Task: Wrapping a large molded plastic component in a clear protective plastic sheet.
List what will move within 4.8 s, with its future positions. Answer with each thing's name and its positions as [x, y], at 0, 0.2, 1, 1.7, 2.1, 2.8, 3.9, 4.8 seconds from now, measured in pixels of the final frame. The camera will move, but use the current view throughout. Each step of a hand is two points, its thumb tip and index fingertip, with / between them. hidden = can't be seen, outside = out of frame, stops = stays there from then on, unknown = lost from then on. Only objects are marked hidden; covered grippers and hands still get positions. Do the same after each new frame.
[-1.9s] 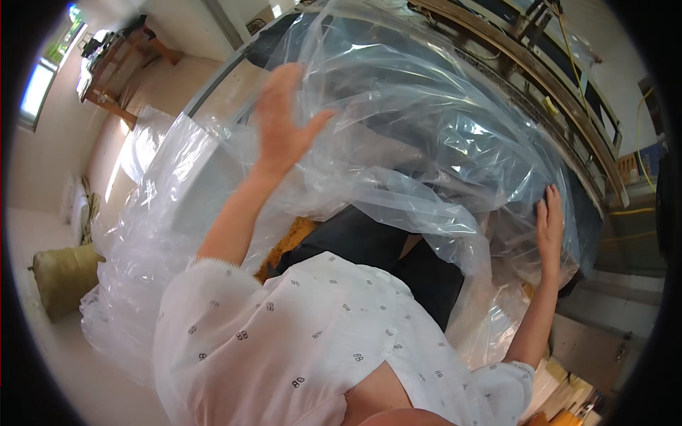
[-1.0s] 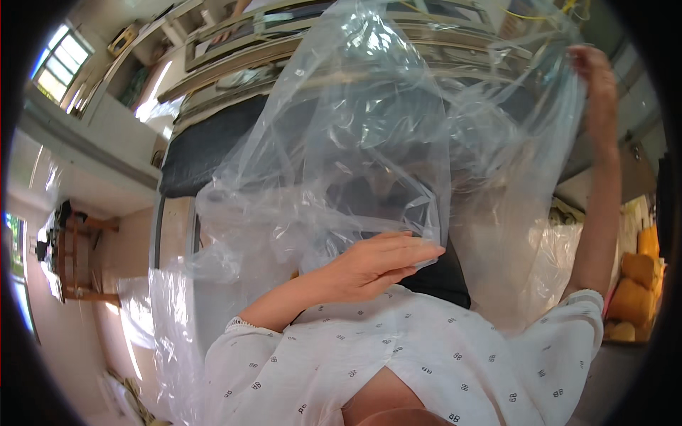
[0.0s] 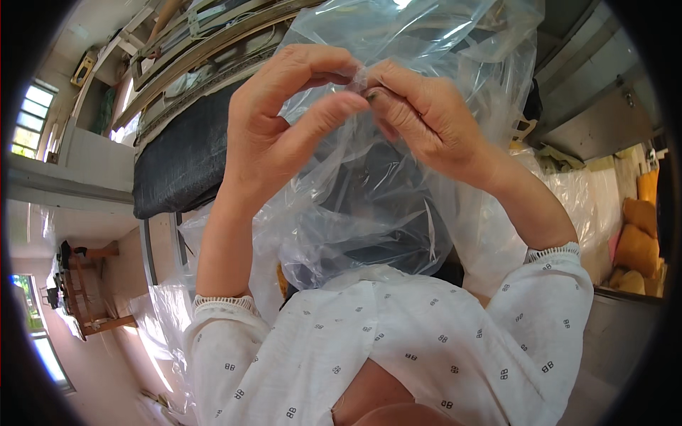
large clear plastic sheet: [384, 170] [352, 182] [269, 193] [412, 224] [421, 143] [321, 166] [279, 162] [350, 186]
left hand: [353, 94]/[351, 71] [317, 95]/[304, 74] [57, 239]/[57, 235] [137, 155]/[136, 154] [166, 158]/[172, 157] [147, 172]/[146, 174] [140, 146]/[139, 150] [162, 133]/[162, 135]
right hand: [375, 109]/[365, 96] [337, 110]/[332, 93] [408, 154]/[408, 142] [587, 285]/[589, 283] [593, 61]/[593, 53] [521, 60]/[529, 55] [345, 202]/[328, 187] unknown

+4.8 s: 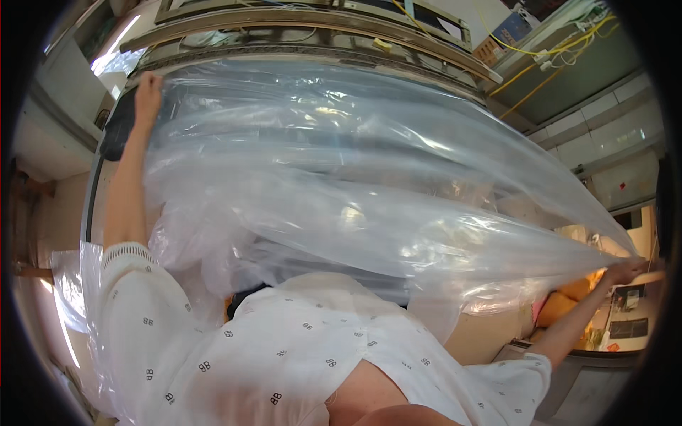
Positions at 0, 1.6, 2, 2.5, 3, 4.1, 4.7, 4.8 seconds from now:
large clear plastic sheet: [352, 186] [331, 170] [335, 182] [308, 177] [286, 168] [274, 156] [261, 164] [257, 168]
left hand: [155, 80]/[152, 83] [70, 152]/[69, 153] [55, 210]/[59, 206] [110, 102]/[109, 103] [134, 80]/[135, 82] [118, 86]/[121, 94] [114, 103]/[118, 104] [114, 108]/[117, 110]
right hand: [631, 231]/[628, 222] [449, 101]/[451, 101] [440, 101]/[441, 95] [484, 100]/[485, 98] [477, 95]/[477, 95] [481, 91]/[482, 95] [503, 131]/[501, 134] [504, 133]/[502, 137]

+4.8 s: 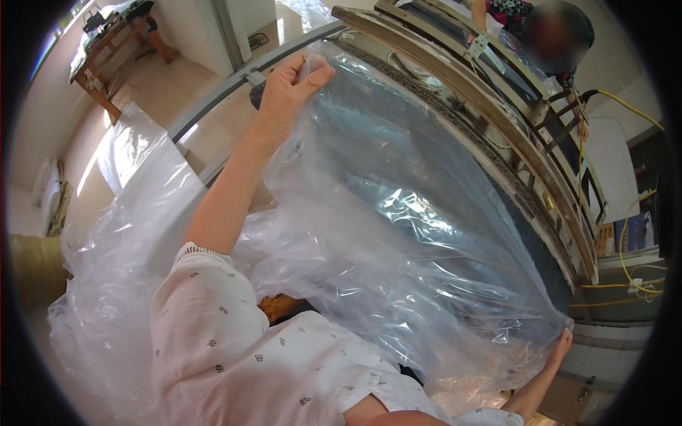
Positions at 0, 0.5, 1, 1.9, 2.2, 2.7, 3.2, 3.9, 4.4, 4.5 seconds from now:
large clear plastic sheet: [394, 224] [389, 237] [416, 281] [388, 267] [404, 239] [431, 244] [438, 240] [434, 263] [437, 289] [449, 301]
left hand: [329, 70]/[328, 72] [312, 103]/[306, 96] [168, 27]/[170, 28] [230, 40]/[236, 36] [309, 46]/[311, 44] [391, 71]/[385, 69] [391, 66]/[380, 66] [367, 66]/[365, 65] [244, 20]/[242, 5] [436, 100]/[431, 89]
right hand: [567, 327]/[564, 327] [566, 320]/[561, 322] [552, 302]/[549, 306] [533, 272]/[535, 268] [570, 267]/[567, 268] [567, 274]/[566, 276] [569, 274]/[567, 276] [569, 278]/[568, 272] [533, 328]/[540, 319] [533, 343]/[536, 339]

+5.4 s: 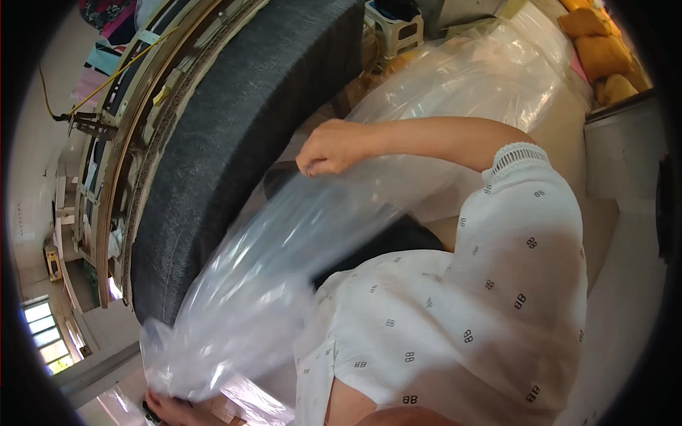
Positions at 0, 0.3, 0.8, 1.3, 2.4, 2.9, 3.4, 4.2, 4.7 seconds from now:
large clear plastic sheet: [288, 245] [332, 236] [290, 159] [280, 183] [203, 250] [229, 198] [252, 207] [281, 184] [271, 192]
left hand: [147, 373]/[144, 371] [130, 339]/[124, 340] [138, 303]/[141, 307] [150, 345]/[153, 342] [128, 283]/[131, 286] [127, 282]/[127, 283] [132, 271]/[133, 273] [144, 313]/[144, 316] [142, 320]/[141, 323]
right hand: [314, 173]/[314, 172] [443, 138]/[443, 129] unknown

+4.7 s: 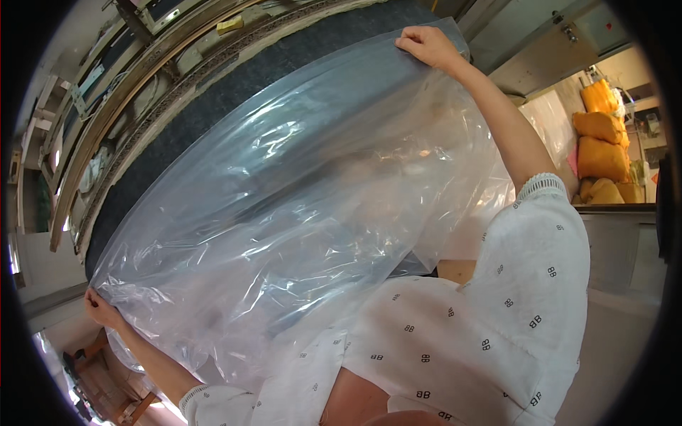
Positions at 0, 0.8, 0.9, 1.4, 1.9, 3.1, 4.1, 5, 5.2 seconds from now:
large clear plastic sheet: [298, 202] [263, 202] [258, 205] [259, 178] [264, 176] [324, 181] [288, 240] [284, 219] [287, 233]
left hand: [90, 291]/[88, 293] [75, 295]/[75, 291] [82, 272]/[82, 272] [76, 238]/[77, 242] [73, 254]/[76, 252] [305, 48]/[299, 56] [88, 289]/[90, 293] [92, 271]/[93, 271] [94, 274]/[95, 273]
right hand: [401, 38]/[410, 46] outside outside outside outside [395, 26]/[385, 26] [438, 14]/[441, 11] [477, 134]/[481, 136] [466, 189]/[471, 189]

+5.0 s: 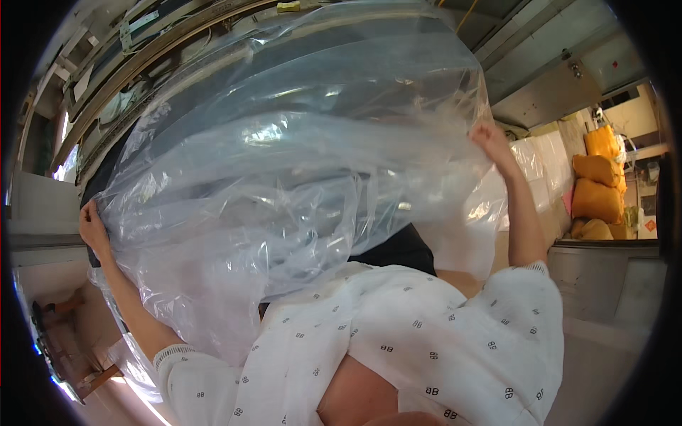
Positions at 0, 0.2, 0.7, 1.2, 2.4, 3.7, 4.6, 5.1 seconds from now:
large clear plastic sheet: [298, 170] [297, 186] [277, 181] [287, 190] [287, 151] [269, 149] [263, 154] [277, 190]
left hand: [89, 203]/[89, 204] [91, 204]/[91, 206] [61, 253]/[63, 251] [82, 315]/[81, 311] [82, 225]/[84, 223] [80, 172]/[83, 179] [36, 252]/[37, 246] [76, 320]/[72, 321]
right hand: [474, 133]/[478, 135] [461, 182]/[466, 183] [369, 85]/[370, 61] [363, 46]/[367, 40] [374, 17]/[374, 21] [386, 7]/[402, 6] [387, 21]/[385, 25] [344, 71]/[345, 64]

